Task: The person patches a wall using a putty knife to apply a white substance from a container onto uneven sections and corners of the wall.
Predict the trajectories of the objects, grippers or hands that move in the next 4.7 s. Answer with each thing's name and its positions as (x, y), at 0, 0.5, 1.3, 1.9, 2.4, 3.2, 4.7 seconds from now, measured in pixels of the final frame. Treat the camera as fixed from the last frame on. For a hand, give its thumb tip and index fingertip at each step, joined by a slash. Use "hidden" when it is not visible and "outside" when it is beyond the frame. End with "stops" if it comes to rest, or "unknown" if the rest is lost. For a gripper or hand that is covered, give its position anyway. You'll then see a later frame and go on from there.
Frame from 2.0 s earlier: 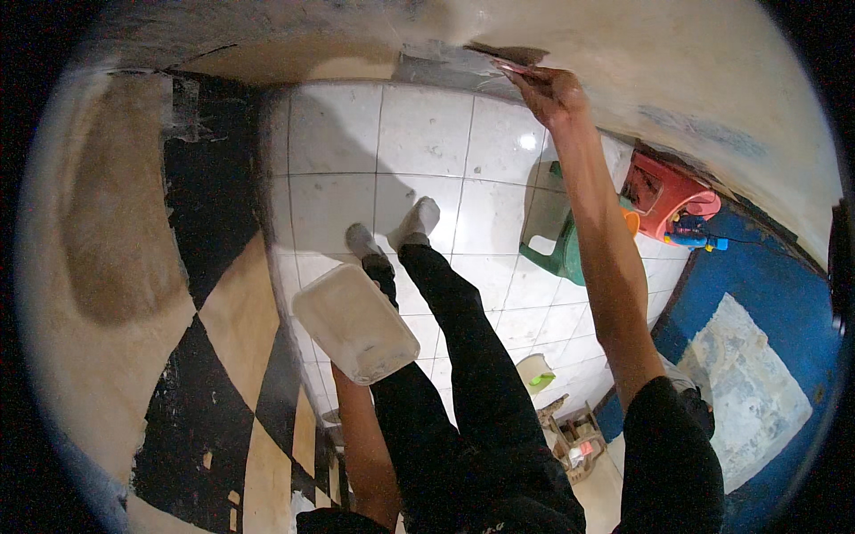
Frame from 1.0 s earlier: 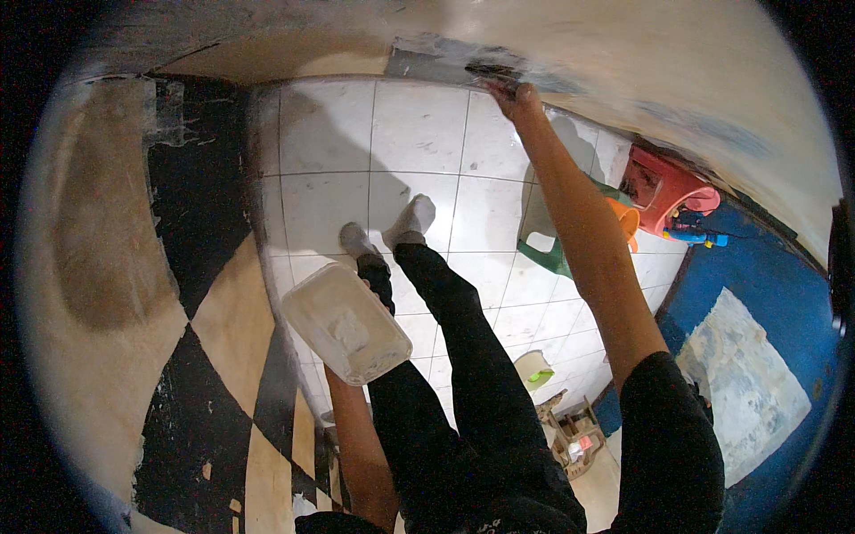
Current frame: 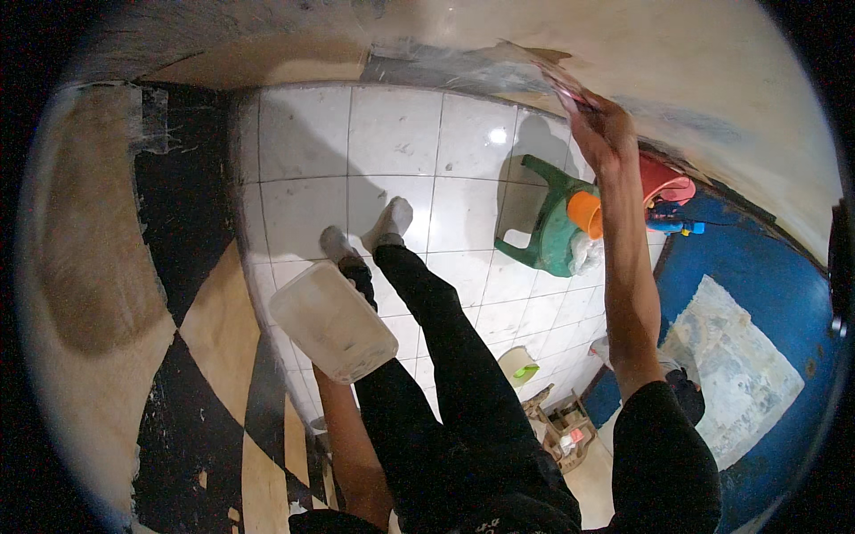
white plastic putty container: (333, 322) hidden hidden (315, 399) (289, 419) hidden hidden
red putty knife: (556, 76) (534, 75) (586, 158) (626, 367) hidden hidden hidden
right hand: (568, 94)/(558, 76) (553, 76)/(538, 71) (605, 215)/(602, 177) (655, 415)/(633, 346) unknown

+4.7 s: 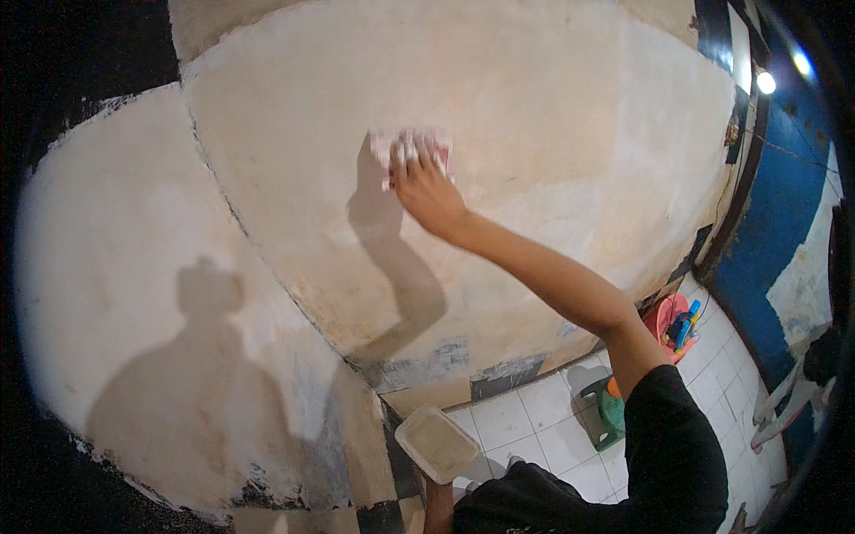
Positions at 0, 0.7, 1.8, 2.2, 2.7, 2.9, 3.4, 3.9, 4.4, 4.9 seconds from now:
white plastic putty container: hidden hidden hidden hidden hidden hidden hidden (416, 408) (436, 406) (428, 408)
red putty knife: (410, 154) (389, 162) (436, 130) (416, 107) (507, 62) (449, 213) (459, 344) (412, 396) (434, 394) (444, 395)
right hand: (398, 178)/(403, 143) (387, 172)/(386, 140) (433, 148)/(426, 115) (416, 139)/(410, 111) (505, 101)/(504, 67) (485, 242)/(471, 204) (467, 338)/(462, 328) (421, 387)/(415, 370) (439, 388)/(436, 376) (459, 380)/(454, 375)

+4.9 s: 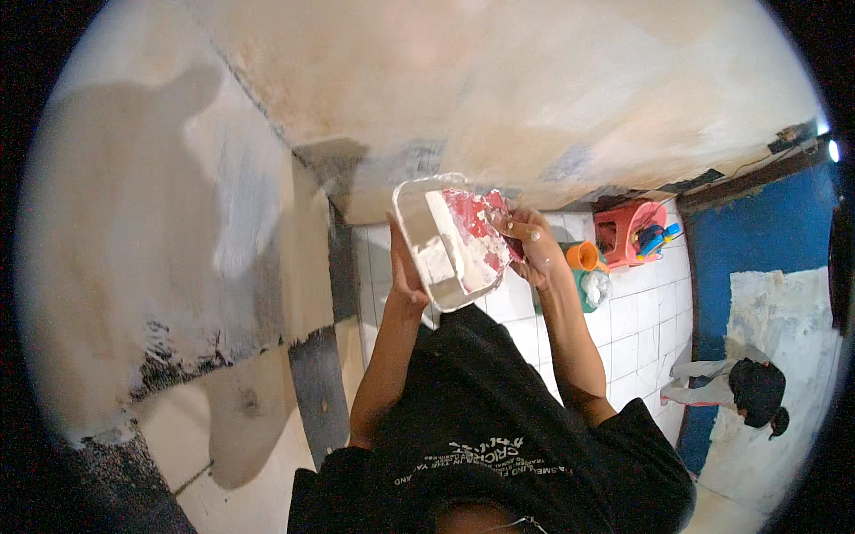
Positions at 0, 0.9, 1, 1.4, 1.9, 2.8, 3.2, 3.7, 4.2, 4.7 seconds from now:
white plastic putty container: (445, 244) (454, 237) (446, 234) (453, 253) (442, 269) (439, 275) (445, 256) (441, 242) hidden hidden
red putty knife: (472, 234) (496, 209) (486, 205) (489, 225) (490, 239) (489, 237) (493, 179) (530, 147) (454, 234) (312, 257)
left hand: (395, 240)/(419, 205) (404, 200)/(457, 182) (395, 201)/(449, 178) (374, 250)/(431, 195) (349, 287)/(397, 215) (349, 287)/(385, 232) (367, 261)/(403, 221) (373, 248)/(411, 207) unknown
right hand: (497, 219)/(488, 209) (518, 205)/(499, 192) (511, 203)/(493, 189) (518, 220)/(495, 204) (516, 232)/(490, 213) (523, 230)/(489, 207) (527, 177)/(497, 155) (561, 147)/(531, 132) (477, 229)/(459, 219) (333, 285)/(320, 270)

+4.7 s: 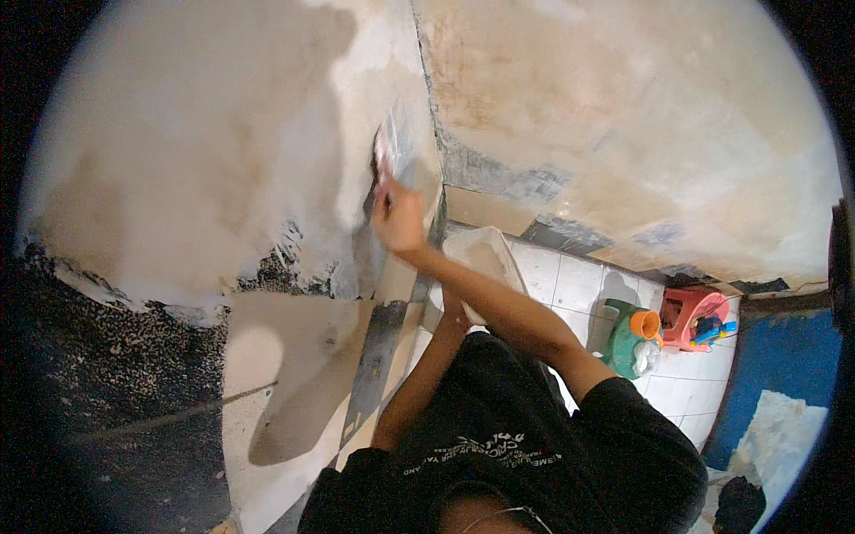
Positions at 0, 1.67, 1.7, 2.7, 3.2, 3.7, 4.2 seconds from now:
white plastic putty container: hidden hidden hidden (475, 285) (482, 297) (496, 297) (486, 306)
red putty knife: (385, 158) (436, 170) (444, 166) (410, 79) (399, 193) (416, 217) (414, 222)
right hand: (393, 194)/(387, 174) (443, 164)/(436, 170) (446, 158)/(440, 165) (428, 72)/(417, 77) (409, 182)/(406, 186) (419, 206)/(419, 207) (423, 210)/(420, 213)

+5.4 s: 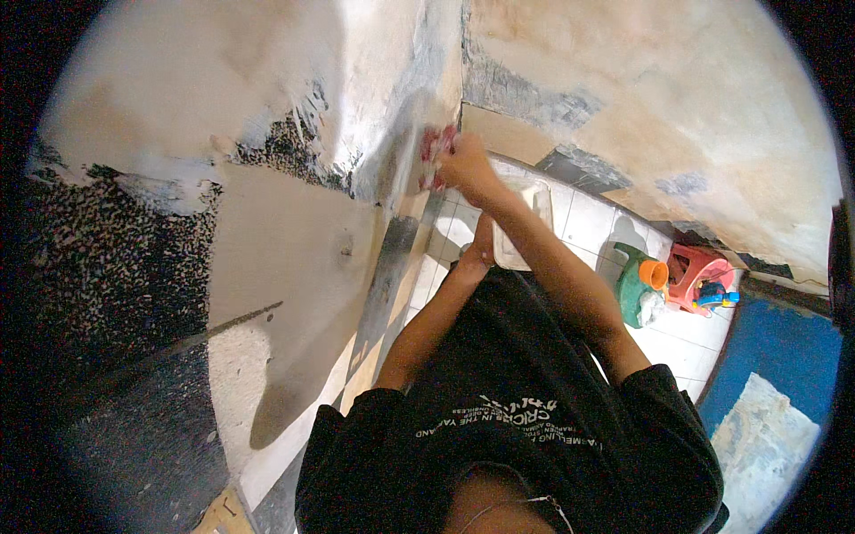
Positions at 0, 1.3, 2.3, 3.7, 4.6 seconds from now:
red putty knife: (433, 159) (477, 82) outside (563, 139) (487, 103)
right hand: (430, 152)/(425, 154) (471, 51)/(478, 56) outside (574, 140)/(566, 134) (496, 105)/(488, 103)

